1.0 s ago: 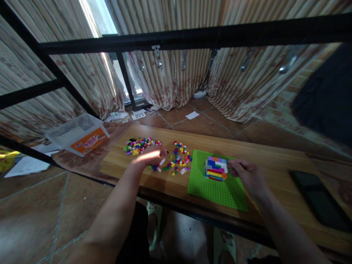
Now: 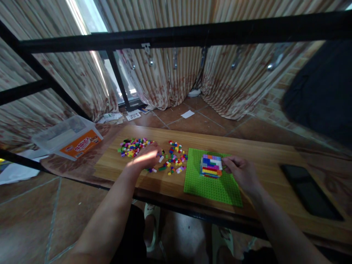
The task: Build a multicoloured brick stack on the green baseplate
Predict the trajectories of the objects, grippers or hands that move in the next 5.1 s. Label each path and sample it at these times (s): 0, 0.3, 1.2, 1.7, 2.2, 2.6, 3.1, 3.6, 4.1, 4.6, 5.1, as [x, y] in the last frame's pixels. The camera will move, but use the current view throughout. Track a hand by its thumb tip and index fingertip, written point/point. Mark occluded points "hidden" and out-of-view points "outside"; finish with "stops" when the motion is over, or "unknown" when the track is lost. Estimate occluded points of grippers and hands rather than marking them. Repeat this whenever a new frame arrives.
white brick: [161, 159] [161, 158] [211, 155] [218, 156] [226, 152] [241, 151] [226, 159] [215, 157] [214, 159] stops
blue and purple brick cluster: hidden [158, 156] [201, 155] [207, 159] [201, 155] [172, 150] hidden hidden hidden hidden hidden
left hand: [157, 157]/[160, 158] [156, 160]/[160, 157] [203, 161]/[205, 156] [210, 164]/[212, 159] [203, 159]/[205, 154] [176, 154]/[176, 151] unknown
right hand: [223, 159]/[221, 163] [222, 159]/[221, 163] [209, 163]/[209, 155] [215, 162]/[211, 158] [227, 157]/[223, 151] [242, 154]/[240, 151] [224, 159]/[219, 160] [214, 160]/[214, 159] [214, 161]/[214, 160] [214, 161]/[215, 158] [216, 160]/[216, 155]

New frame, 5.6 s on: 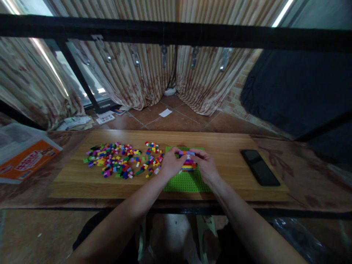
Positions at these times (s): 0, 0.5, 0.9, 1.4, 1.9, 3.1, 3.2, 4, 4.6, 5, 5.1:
small blue brick: hidden hidden hidden hidden hidden [185, 158] [187, 157] [195, 161] [183, 161] hidden hidden
small pink brick: hidden hidden hidden hidden hidden [181, 158] [180, 157] [171, 155] [178, 158] [156, 152] [155, 149]
left hand: [185, 155]/[182, 153] [159, 145]/[160, 146] [134, 161]/[137, 161] [127, 165]/[131, 164] [132, 162]/[134, 162] [187, 162]/[184, 159] [185, 160]/[182, 157] [172, 157]/[171, 153] [180, 159]/[177, 155] [158, 154]/[157, 150] [157, 154]/[156, 151]
right hand: [189, 155]/[190, 151] [199, 148]/[198, 149] [198, 150]/[197, 151] [197, 153]/[197, 152] [198, 152]/[198, 151] [186, 159]/[186, 161] [188, 157]/[188, 158] [193, 153]/[189, 155] [183, 160]/[184, 166] [157, 179]/[157, 181] [157, 173]/[157, 176]

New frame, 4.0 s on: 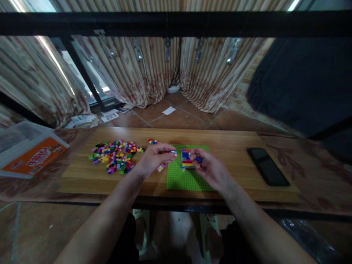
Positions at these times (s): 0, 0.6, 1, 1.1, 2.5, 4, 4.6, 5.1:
small blue brick: [199, 159] [187, 158] hidden hidden hidden [214, 151] [204, 152] [193, 155]
small pink brick: [175, 153] [182, 156] [160, 150] [159, 147] hidden hidden hidden hidden
left hand: [176, 155]/[175, 151] [184, 157]/[180, 153] [162, 152]/[161, 148] [161, 151]/[159, 149] [192, 161]/[194, 159] [195, 161]/[199, 160] [191, 158]/[196, 150] [194, 159]/[196, 156]
right hand: [197, 151]/[193, 153] [187, 158]/[188, 164] [161, 176]/[160, 179] [161, 171]/[161, 174] [220, 144]/[220, 144] [214, 149]/[213, 147] [204, 154]/[206, 147] [195, 155]/[194, 154]

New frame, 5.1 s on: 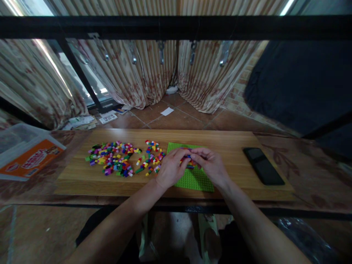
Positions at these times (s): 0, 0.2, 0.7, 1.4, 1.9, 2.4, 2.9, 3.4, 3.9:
right hand: [190, 155]/[190, 154] [190, 155]/[191, 158] [200, 148]/[197, 154] [199, 148]/[197, 154] [199, 149]/[197, 154] [198, 149]/[196, 154] [200, 149]/[198, 154] [200, 151]/[197, 155] [195, 156]/[194, 151]

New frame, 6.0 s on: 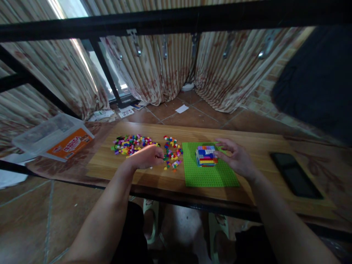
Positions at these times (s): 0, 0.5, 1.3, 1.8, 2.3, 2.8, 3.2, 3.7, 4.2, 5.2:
small green brick: [163, 158] [198, 156] [197, 148] [201, 157] hidden hidden hidden [199, 155] [202, 155] [211, 160]
left hand: [163, 162]/[162, 164] [196, 159]/[194, 160] [195, 150]/[195, 152] [200, 160]/[205, 158] [204, 166]/[210, 162] [204, 166]/[210, 160] [204, 166]/[210, 158] [198, 159]/[200, 157] [203, 159]/[203, 158] [212, 165]/[208, 163]
right hand: [215, 152]/[214, 141] [201, 160]/[200, 158] [218, 151]/[216, 153] [211, 155]/[208, 156] [213, 153]/[211, 152] [210, 150]/[210, 148] [210, 151]/[209, 148] [219, 145]/[217, 145] [205, 156]/[203, 156] [214, 158]/[212, 161]

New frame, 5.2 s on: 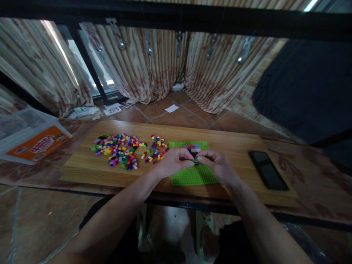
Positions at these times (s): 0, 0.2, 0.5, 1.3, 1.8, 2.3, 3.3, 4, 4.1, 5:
pink and white brick: hidden hidden hidden hidden hidden hidden [162, 164] [162, 164] [163, 163] [179, 154]
left hand: [196, 164]/[193, 163] [191, 159]/[189, 159] [188, 156]/[187, 156] [188, 156]/[187, 156] [188, 157]/[187, 157] [190, 159]/[189, 159] [174, 153]/[172, 153] [169, 157]/[168, 160] [167, 161]/[167, 162] [179, 148]/[177, 150]
right hand: [197, 157]/[196, 160] [204, 155]/[204, 157] [203, 158]/[203, 159] [202, 157]/[200, 159] [199, 156]/[203, 156] [198, 156]/[202, 155] [205, 151]/[204, 152] [187, 164]/[185, 163] [185, 166]/[183, 166] [180, 179]/[176, 179]

